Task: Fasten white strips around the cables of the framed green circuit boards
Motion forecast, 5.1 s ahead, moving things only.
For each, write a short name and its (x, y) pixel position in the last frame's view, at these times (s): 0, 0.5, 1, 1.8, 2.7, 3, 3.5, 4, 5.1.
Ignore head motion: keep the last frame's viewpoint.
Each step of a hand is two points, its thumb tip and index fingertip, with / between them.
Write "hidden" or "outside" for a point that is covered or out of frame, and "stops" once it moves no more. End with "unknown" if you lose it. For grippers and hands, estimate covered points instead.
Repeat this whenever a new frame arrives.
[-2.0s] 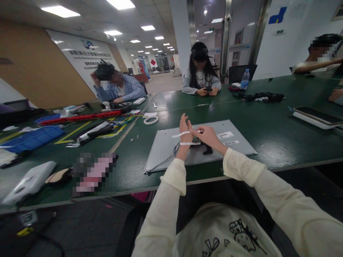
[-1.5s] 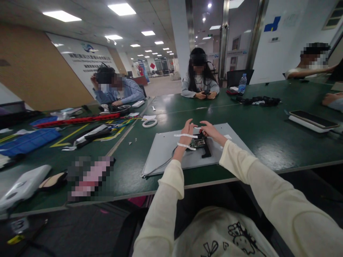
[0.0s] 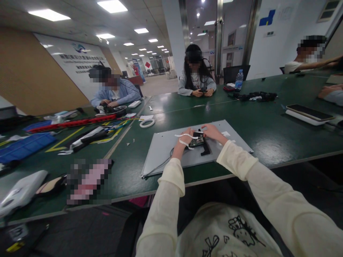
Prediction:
green circuit board in black frame with cables: (197, 141) (198, 141) (198, 141) (198, 141) (190, 145) stops
white strip: (185, 135) (186, 135) (186, 135) (185, 135) (184, 135) (186, 137) (195, 131) (206, 144) (204, 147)
white strip: (186, 145) (187, 144) (186, 144) (186, 145) (186, 146) (188, 148) (177, 145) (185, 161) (189, 168)
left hand: (194, 130)/(195, 132) (194, 131)/(194, 130) (194, 131)/(194, 130) (191, 129)/(193, 128) (191, 124)/(193, 122) (192, 126)/(194, 123) (184, 119)/(194, 128) (201, 146)/(200, 150) (191, 150)/(190, 153)
right hand: (205, 133)/(202, 129) (207, 134)/(204, 130) (208, 135)/(206, 132) (215, 132)/(214, 126) (205, 128)/(202, 130) (197, 136)/(199, 142) (204, 130)/(208, 136) (210, 139)/(213, 142) (218, 139)/(216, 136)

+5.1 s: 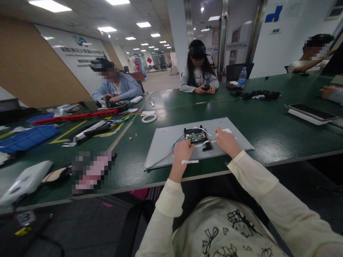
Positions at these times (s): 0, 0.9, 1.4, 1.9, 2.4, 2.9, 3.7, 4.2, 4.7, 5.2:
green circuit board in black frame with cables: (196, 136) (196, 136) (196, 136) (196, 136) (196, 136) (196, 136) (196, 136) (195, 138) (215, 123) (234, 119)
flat gray panel: (198, 143) (198, 143) (198, 143) (198, 143) (198, 143) (198, 143) (198, 143) (202, 142) (224, 130) (243, 125)
white strip: (190, 162) (173, 134) (175, 142) (175, 134) (174, 142) (177, 144) (180, 148) (179, 141) (200, 122) (221, 115)
white strip: (206, 131) (206, 131) (206, 131) (206, 131) (206, 131) (206, 131) (206, 131) (206, 130) (226, 119) (241, 115)
left hand: (193, 145)/(191, 148) (161, 136)/(162, 138) (176, 148)/(176, 145) (174, 152)/(176, 149) (173, 152)/(175, 146) (176, 142)/(178, 139) (178, 143)/(178, 138) (173, 135)/(169, 127) (175, 136)/(172, 132) (175, 137)/(174, 139)
right hand: (219, 135)/(217, 132) (185, 135)/(182, 135) (181, 147)/(176, 147) (180, 141)/(174, 141) (181, 149)/(177, 150) (179, 161)/(177, 156) (206, 163)/(196, 147) (208, 156)/(202, 144) (213, 137)/(215, 129) (224, 127)/(231, 124)

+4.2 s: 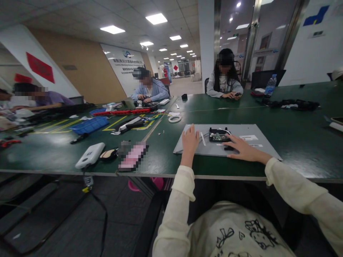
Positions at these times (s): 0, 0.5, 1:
green circuit board in black frame with cables: (219, 136) (239, 126) (260, 124)
flat gray panel: (225, 141) (247, 133) (270, 132)
white strip: (203, 138) (223, 124) (246, 119)
white strip: (228, 131) (250, 123) (268, 121)
left hand: (198, 132)/(195, 125) (199, 133)/(197, 130) (199, 134)/(198, 136)
right hand: (229, 155)/(224, 144) (235, 139)/(238, 132) (248, 131)/(256, 129)

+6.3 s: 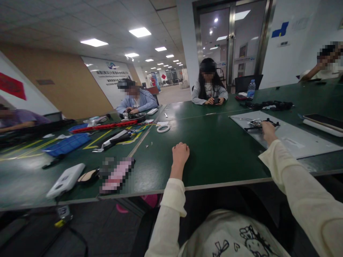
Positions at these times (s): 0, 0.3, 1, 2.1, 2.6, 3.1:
green circuit board in black frame with cables: hidden (258, 123) (238, 116) (204, 142) stops
white strip: hidden hidden (225, 114) hidden (188, 142) (188, 142)
left hand: (187, 146)/(187, 150) (187, 147)/(187, 150) (187, 146)/(187, 150) (188, 145)/(190, 142) (194, 150)/(195, 147) (193, 150)/(195, 147)

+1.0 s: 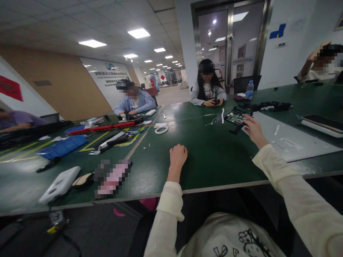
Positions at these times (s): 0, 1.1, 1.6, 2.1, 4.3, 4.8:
green circuit board in black frame with cables: (237, 118) (202, 144) stops
white strip: hidden (260, 132) (260, 132) hidden (211, 145) (212, 144)
white strip: (223, 116) hidden (186, 146) stops
white strip: (277, 130) (277, 130) (277, 130) (277, 130) hidden (266, 124)
left hand: (185, 148)/(185, 152) (186, 147)/(188, 144) (192, 152)/(194, 149) (192, 152)/(194, 149) (217, 140)/(216, 139) (217, 141)/(216, 139)
right hand: (244, 121)/(244, 115) (211, 139)/(209, 134) (216, 137)/(215, 130) (257, 129)/(260, 129) unknown

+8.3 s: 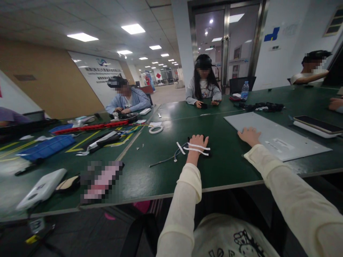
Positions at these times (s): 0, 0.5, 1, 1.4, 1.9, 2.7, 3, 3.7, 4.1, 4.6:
flat gray panel: (270, 135) (267, 134) (252, 135) (229, 140) (220, 142) (216, 142) (207, 146) (201, 151) stops
left hand: (209, 138)/(203, 139) (209, 137)/(203, 140) (210, 133)/(205, 135) (205, 131)/(201, 132) (205, 133)/(201, 134) (207, 134)/(203, 135) (209, 136)/(205, 137) stops
right hand: (239, 131)/(245, 130) (236, 132)/(242, 128) (222, 137)/(229, 128) (208, 152)/(211, 137) (227, 134)/(232, 125) (234, 133)/(239, 125) (225, 136)/(229, 125) (219, 138)/(221, 126) stops

